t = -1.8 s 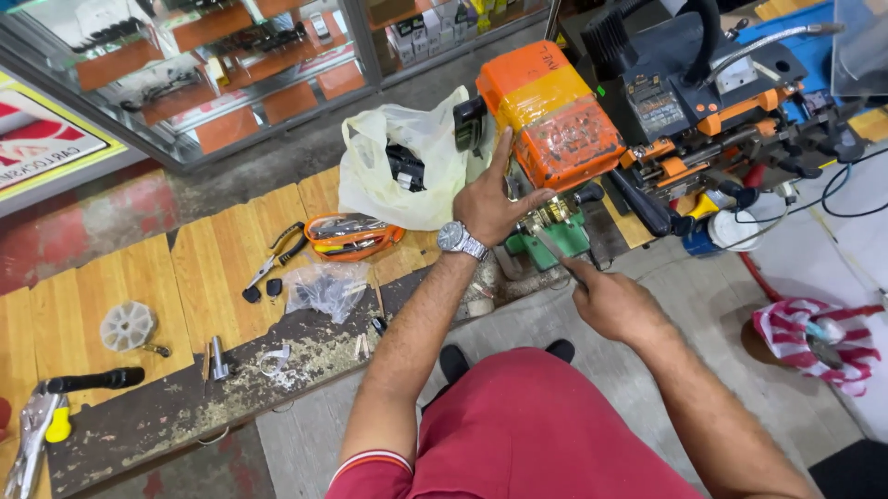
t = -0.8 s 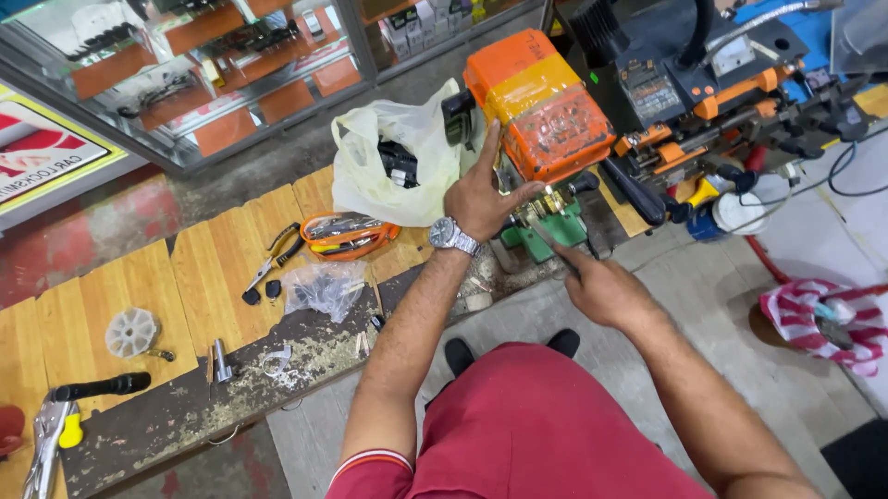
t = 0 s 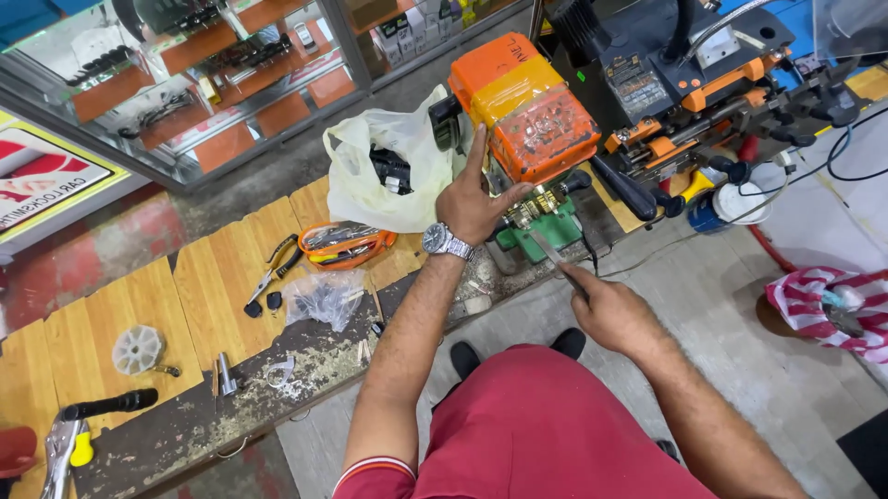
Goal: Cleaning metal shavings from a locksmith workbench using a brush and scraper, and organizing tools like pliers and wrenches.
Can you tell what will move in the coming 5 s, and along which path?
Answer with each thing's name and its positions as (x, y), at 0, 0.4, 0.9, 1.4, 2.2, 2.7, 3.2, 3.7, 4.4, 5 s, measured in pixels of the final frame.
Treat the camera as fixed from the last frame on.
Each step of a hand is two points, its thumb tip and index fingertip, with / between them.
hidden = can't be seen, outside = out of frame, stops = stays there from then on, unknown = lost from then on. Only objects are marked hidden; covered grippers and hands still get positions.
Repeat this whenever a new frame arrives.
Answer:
flat metal file with black handle: (558, 262) (548, 254) (541, 244) (551, 303) (678, 302) (669, 305) (619, 319) (508, 364) (402, 299) (314, 395)
left hand: (531, 188)/(478, 129) (530, 190)/(478, 129) (531, 192)/(479, 131) (524, 189)/(460, 136) (576, 246)/(517, 209) (534, 308)/(529, 326) (501, 463)/(477, 477) (435, 474)/(417, 476) outside outside
right hand: (575, 295)/(564, 269) (565, 289)/(552, 261) (554, 274)/(540, 248) (568, 327)/(551, 299) (700, 322)/(674, 298) (692, 323)/(664, 301) (640, 336)/(621, 316) (532, 389)/(515, 364) (410, 323)/(410, 290) (342, 413)/(325, 383)

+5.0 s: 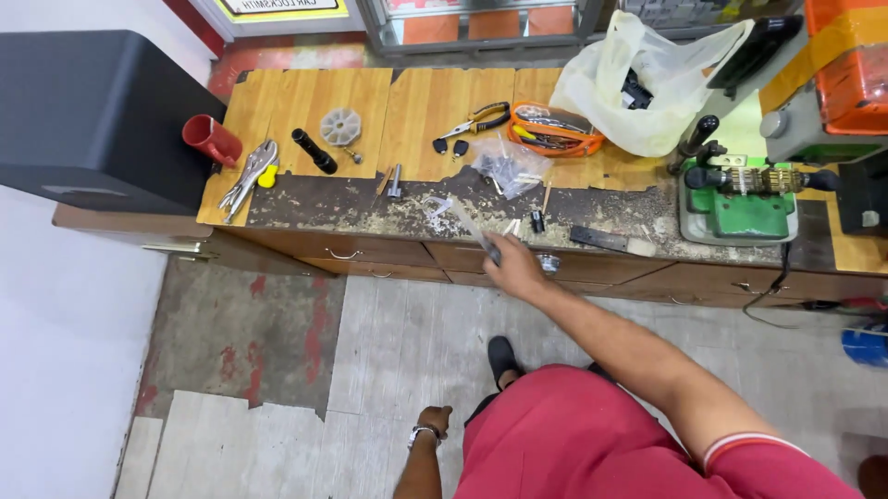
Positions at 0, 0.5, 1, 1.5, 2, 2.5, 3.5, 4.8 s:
flat metal file with black handle: (476, 233) (466, 191) (461, 212) stops
right hand: (490, 260)/(486, 230) (472, 226)/(476, 206) (542, 294)/(533, 273) (878, 283)/(858, 270) outside outside outside outside

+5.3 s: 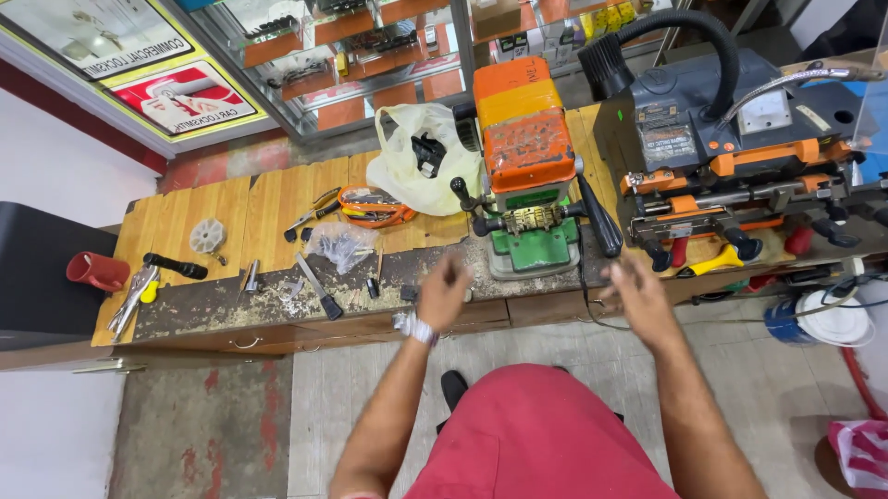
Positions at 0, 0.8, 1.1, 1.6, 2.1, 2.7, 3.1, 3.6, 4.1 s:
flat dark scraper with pale tip: (412, 294) (412, 294) (412, 294) (412, 294) (412, 294) (412, 294) (412, 294) (424, 294) (396, 235)
right hand: (617, 268)/(614, 253) (628, 449)/(629, 462) (581, 419)/(579, 422) outside (520, 435)/(523, 436) (544, 420)/(542, 418) (450, 325)/(456, 303) (436, 308)/(443, 288) (401, 260)/(408, 242)

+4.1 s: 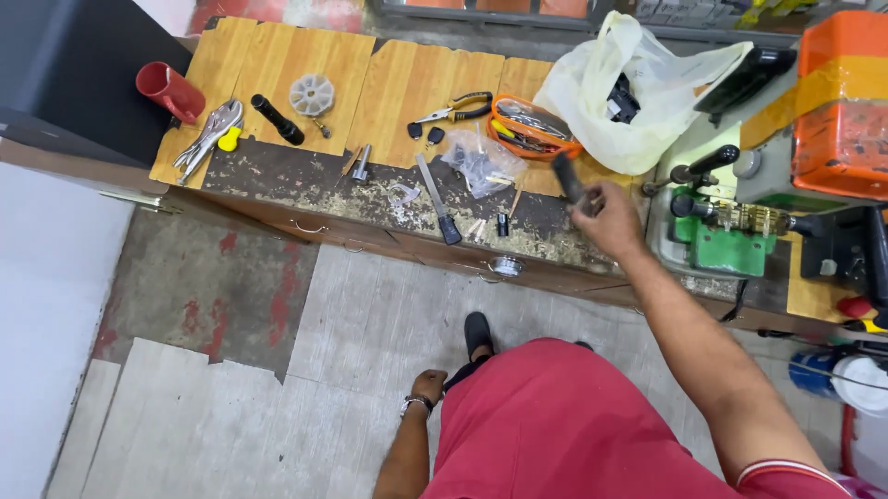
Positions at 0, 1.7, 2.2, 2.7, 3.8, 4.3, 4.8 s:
flat dark scraper with pale tip: (572, 182) (404, 135) (389, 113) stops
left hand: (448, 374)/(448, 379) (439, 441)/(429, 439) unknown
right hand: (571, 212)/(584, 195) (401, 170)/(429, 158) (378, 134)/(407, 118) (420, 220)/(429, 206) (611, 266)/(610, 269) (585, 253)/(587, 251) (585, 257)/(585, 253)

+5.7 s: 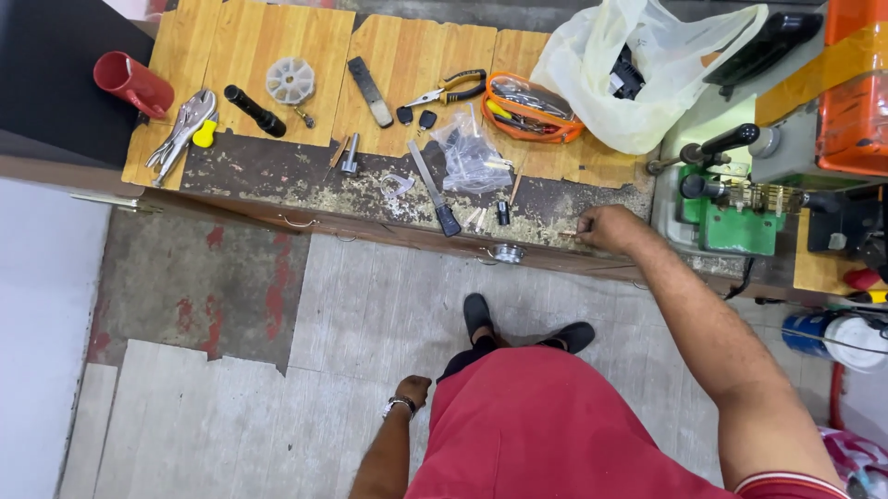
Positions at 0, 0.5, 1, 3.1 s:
small metal key blade: (569, 233) (570, 234) (541, 159) hidden
left hand: (430, 380)/(430, 384) (436, 382)/(437, 388) (439, 379)/(440, 385) (675, 427)/(646, 428)
right hand: (580, 241)/(580, 239) (578, 244)/(581, 244) (543, 173)/(548, 176) (757, 495)/(742, 491)

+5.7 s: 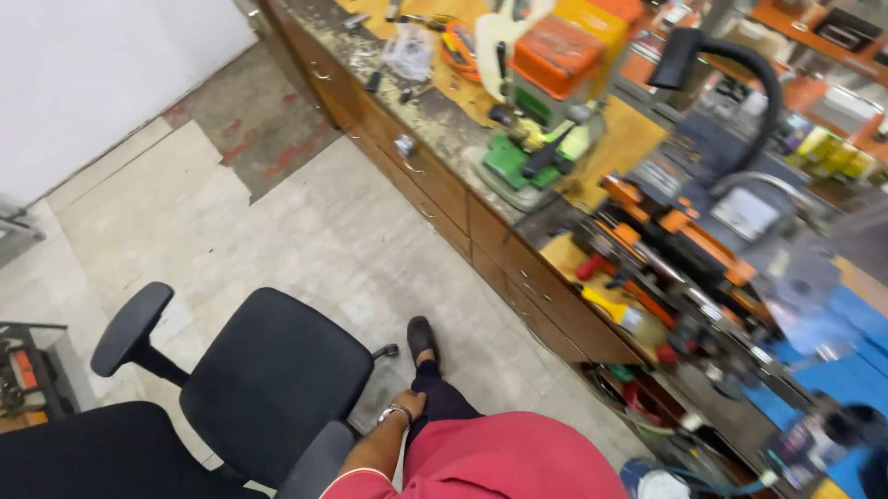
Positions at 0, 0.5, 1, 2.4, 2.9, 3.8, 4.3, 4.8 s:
small brush with yellow handle: hidden hidden hidden (576, 446) (638, 436) outside (522, 393) (517, 335)
small red dustpan: hidden hidden hidden hidden hidden (550, 463) (509, 351) (494, 284)
left hand: (426, 391)/(420, 401) (345, 317)/(349, 326) (336, 272)/(340, 269) unknown

